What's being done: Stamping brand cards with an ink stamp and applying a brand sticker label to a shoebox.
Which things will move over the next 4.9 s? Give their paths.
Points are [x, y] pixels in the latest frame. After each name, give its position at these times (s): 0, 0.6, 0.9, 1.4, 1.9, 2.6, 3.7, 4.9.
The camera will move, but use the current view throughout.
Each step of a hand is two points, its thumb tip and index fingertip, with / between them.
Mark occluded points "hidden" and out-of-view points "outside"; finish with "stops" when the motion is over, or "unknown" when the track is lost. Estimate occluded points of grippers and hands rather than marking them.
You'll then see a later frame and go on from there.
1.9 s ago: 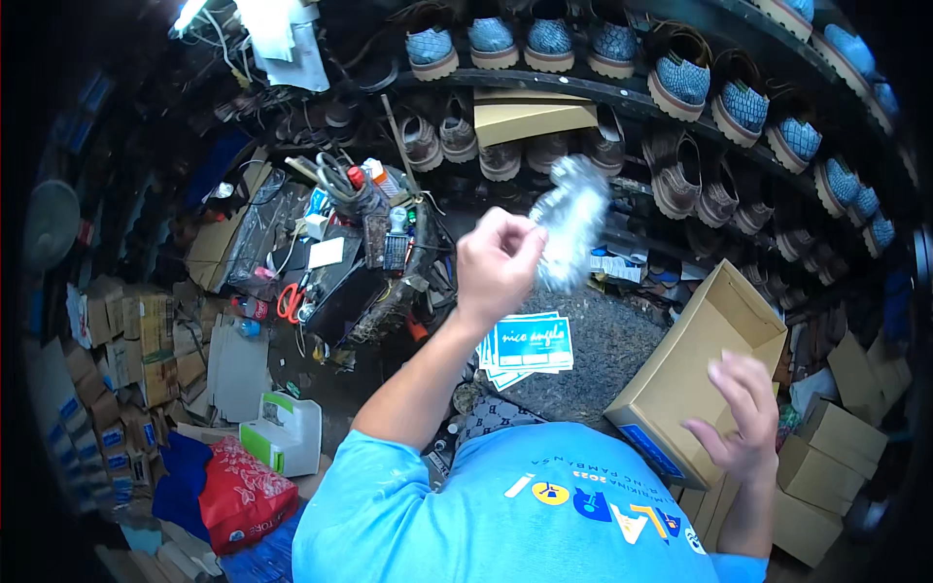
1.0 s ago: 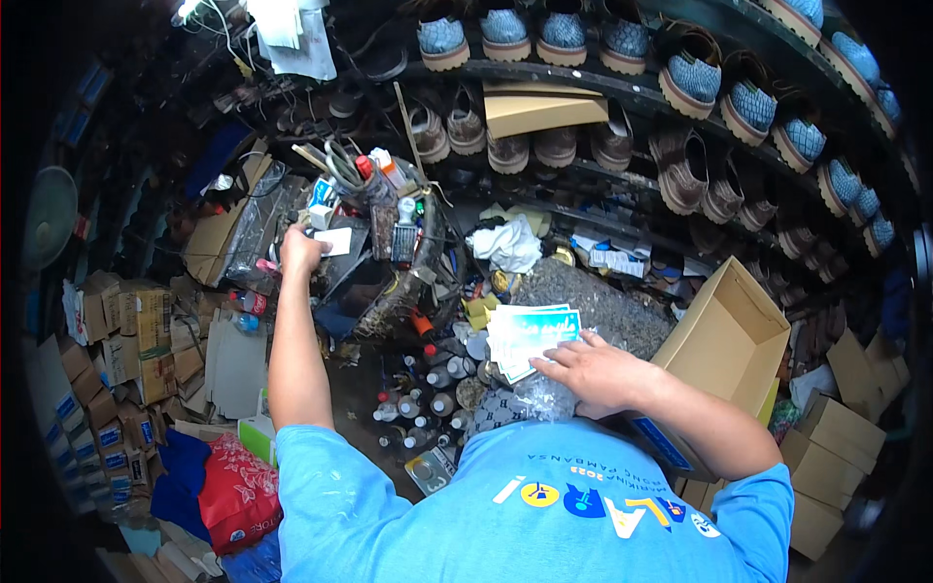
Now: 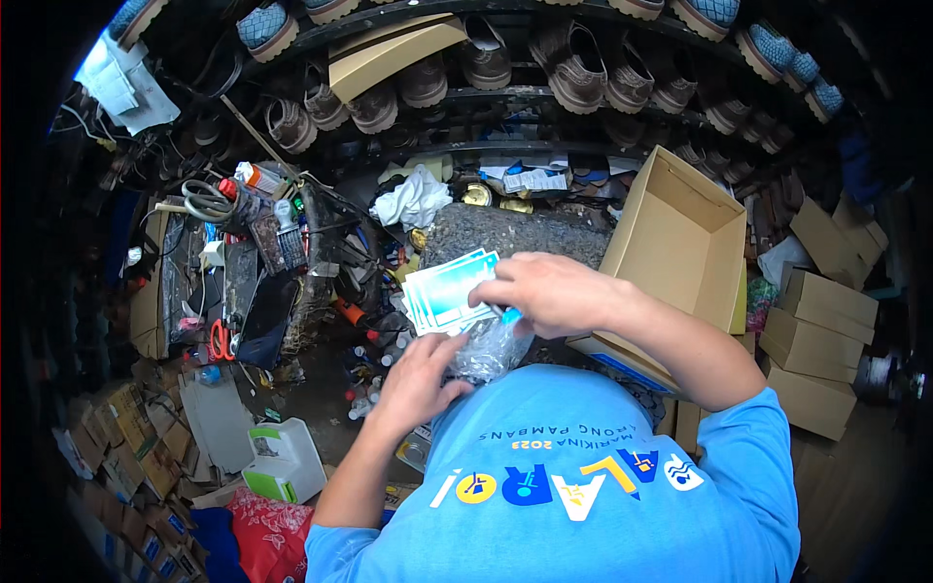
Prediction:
clear plastic bag of tag fasteners: [490, 350] [511, 297] [527, 259] [587, 284] [603, 288] [620, 295] [634, 270] [637, 270]
small stack of brand cards: [506, 313] [573, 275] [612, 253] [680, 264] [693, 268] [671, 285] [690, 269] [695, 271]
left hand: [466, 388]/[464, 339] [462, 309]/[453, 250] [474, 284]/[464, 246] [525, 289]/[525, 251] [525, 289]/[533, 262] [481, 311]/[486, 308] [464, 349]/[466, 342] [435, 399]/[414, 401]
right hand: [519, 328]/[476, 294] [546, 301]/[522, 250] [565, 280]/[551, 217] [622, 316]/[592, 238] [640, 321]/[606, 244] [643, 311]/[621, 266] [648, 292]/[641, 240] [648, 295]/[645, 236]

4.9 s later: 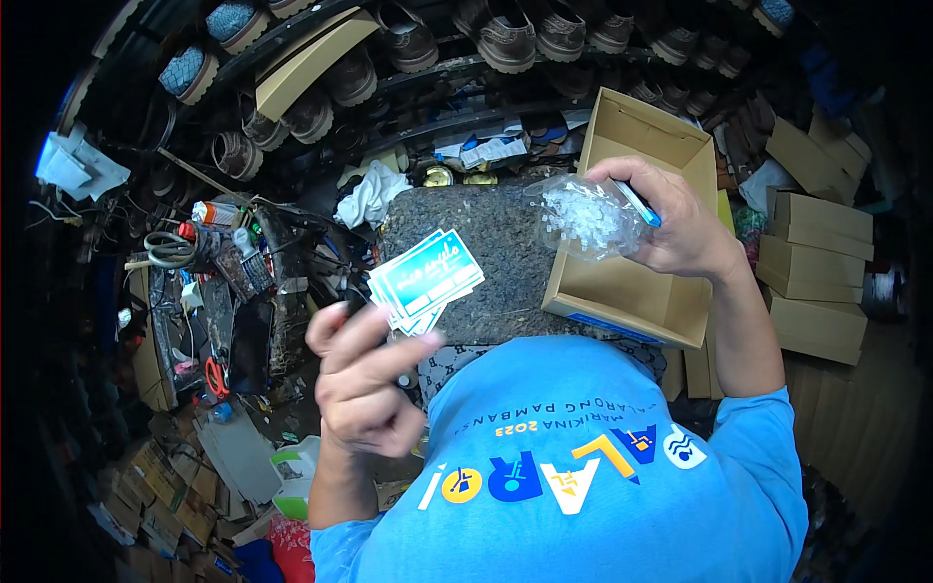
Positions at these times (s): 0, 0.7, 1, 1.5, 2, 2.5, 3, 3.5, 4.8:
clear plastic bag of tag fasteners: [590, 217] [590, 221] [589, 219] [589, 216] [571, 232] [565, 242] [553, 255] [543, 262] [521, 269]
small stack of brand cards: [637, 203] [637, 208] [636, 207] [633, 202] [604, 212] [594, 219] [572, 230] [561, 242] [535, 258]
left hand: [405, 396]/[383, 402] [521, 320]/[514, 300] [522, 311]/[513, 307] [458, 267]/[471, 264] [545, 282]/[539, 252] [516, 252]/[510, 238] [513, 269]/[512, 249] [502, 304]/[482, 253] [485, 297]/[480, 293]
right hand: [610, 242]/[590, 179] [613, 245]/[593, 183] [617, 244]/[592, 182] [613, 243]/[590, 181] [596, 253]/[568, 195] [592, 263]/[562, 208] [582, 259]/[551, 215] [578, 264]/[543, 226] [565, 258]/[527, 235]

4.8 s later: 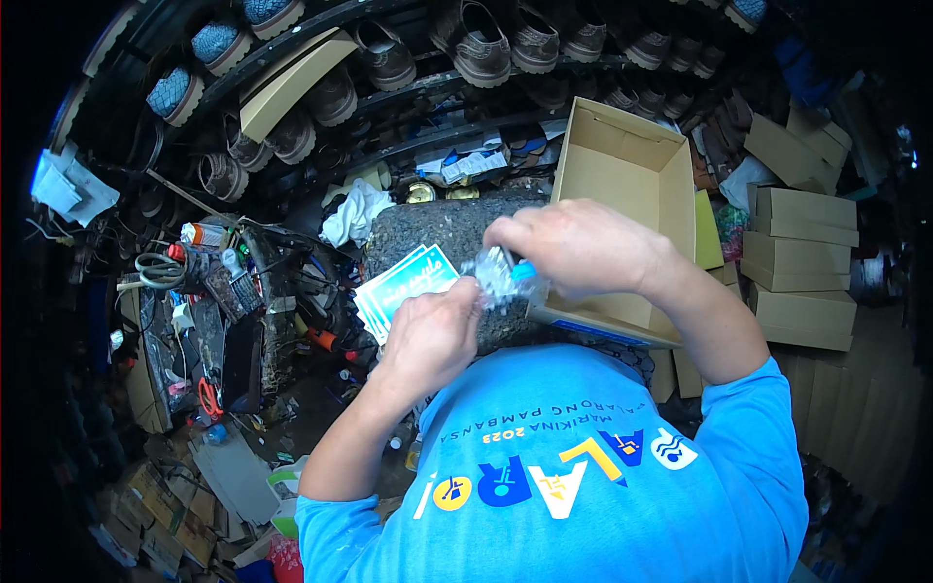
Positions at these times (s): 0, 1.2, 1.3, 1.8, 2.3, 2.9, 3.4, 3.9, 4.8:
clear plastic bag of tag fasteners: [503, 278] [543, 254] [543, 256] [545, 259] stops
small stack of brand cards: [516, 267] [572, 237] [574, 240] stops
left hand: [469, 307]/[464, 304] [451, 310]/[463, 303] [455, 317]/[464, 311] [467, 322]/[461, 317] [461, 317]/[464, 308] [422, 293]/[440, 301] [421, 307]/[442, 312] [411, 303]/[429, 302] [441, 296]/[448, 298]
right hand: [546, 266]/[507, 244] [588, 254]/[546, 221] [589, 257]/[548, 224] [585, 263]/[545, 226] [588, 263]/[550, 228] [587, 255]/[549, 228] [585, 258]/[548, 229] [585, 261]/[546, 229] [586, 267]/[549, 229]

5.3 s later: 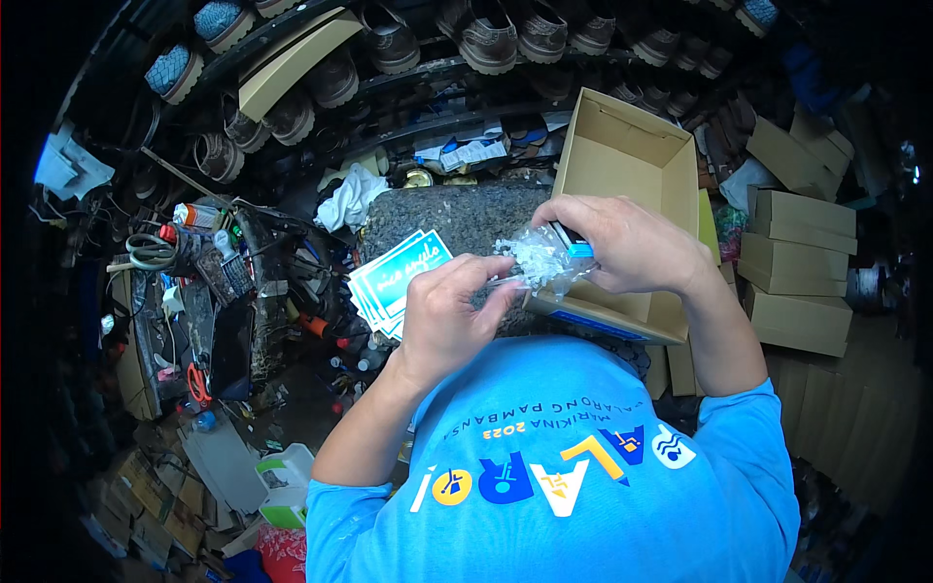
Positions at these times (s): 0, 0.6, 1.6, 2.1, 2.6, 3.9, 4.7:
clear plastic bag of tag fasteners: [542, 259] [567, 244] [509, 306] [521, 305] [515, 285] [537, 237] [548, 201]
small stack of brand cards: [571, 242] [595, 229] [534, 255] [540, 253] [538, 240] [577, 204] [587, 185]
thin clear plastic tag fasteners: hidden [476, 275] [463, 245] [456, 199] [402, 160] [469, 269] [373, 246]
left hand: [516, 287]/[512, 266] [422, 297]/[428, 298] [455, 251]/[475, 250] [484, 213]/[500, 198] [407, 175]/[432, 194] [454, 264]/[448, 254] [335, 262]/[338, 266]
right hand: [581, 262]/[545, 224] [610, 243]/[574, 212] [555, 304]/[456, 220] [572, 314]/[477, 254] [555, 305]/[471, 231] [579, 271]/[505, 182] [572, 225]/[531, 150]

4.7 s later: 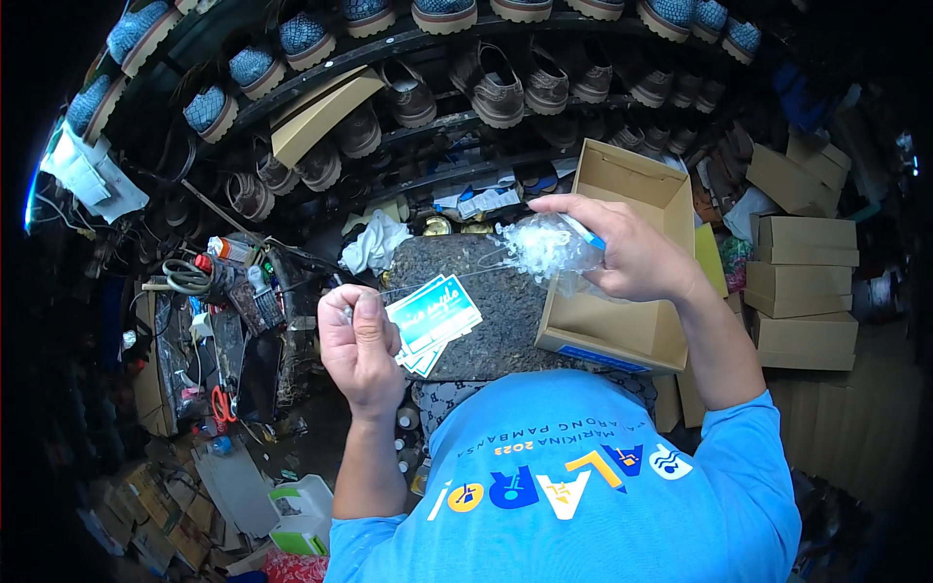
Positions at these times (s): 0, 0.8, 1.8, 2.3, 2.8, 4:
clear plastic bag of tag fasteners: [551, 248] [525, 335] [502, 372] [535, 379] [448, 407] [448, 409]
small stack of brand cards: [585, 232] [546, 281] [518, 334] [581, 341] [474, 366] [473, 369]
thin clear plastic tag fasteners: [401, 287] [355, 271] [458, 249] [418, 244] stops
left hand: [367, 299]/[370, 303] [378, 267]/[385, 266] [473, 266]/[490, 276] [428, 244]/[456, 254] stops
right hand: [573, 268]/[535, 203] [557, 354]/[470, 286] [558, 372]/[468, 349] [577, 371]/[487, 328] [504, 398]/[402, 354] [506, 397]/[398, 355]

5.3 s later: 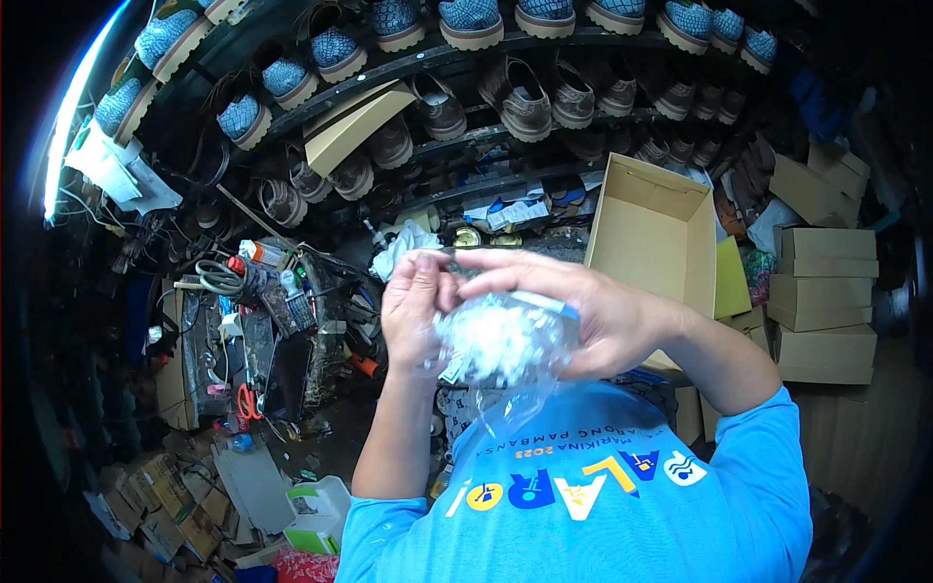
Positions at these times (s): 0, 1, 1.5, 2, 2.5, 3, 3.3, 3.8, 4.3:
clear plastic bag of tag fasteners: [503, 344] [479, 276] [486, 252] [474, 269] [450, 236] [440, 252] [443, 231] hidden hidden
small stack of brand cards: [547, 305] [554, 272] [524, 235] [542, 236] [570, 180] [590, 235] [591, 223] [572, 238] [542, 266]
left hand: [420, 252]/[442, 256] [444, 294]/[452, 283] [480, 260]/[480, 242] [444, 332]/[416, 219] [397, 243]/[389, 252] [430, 259]/[428, 265] [438, 235]/[440, 239] [453, 234]/[459, 242] [480, 346]/[448, 326]
right hand: [543, 363]/[472, 292] [532, 291]/[503, 219] [501, 274]/[471, 209] [516, 298]/[483, 219] [523, 210]/[538, 144] [603, 215]/[579, 214] [612, 200]/[580, 198] [566, 231]/[559, 211] [549, 256]/[536, 223]

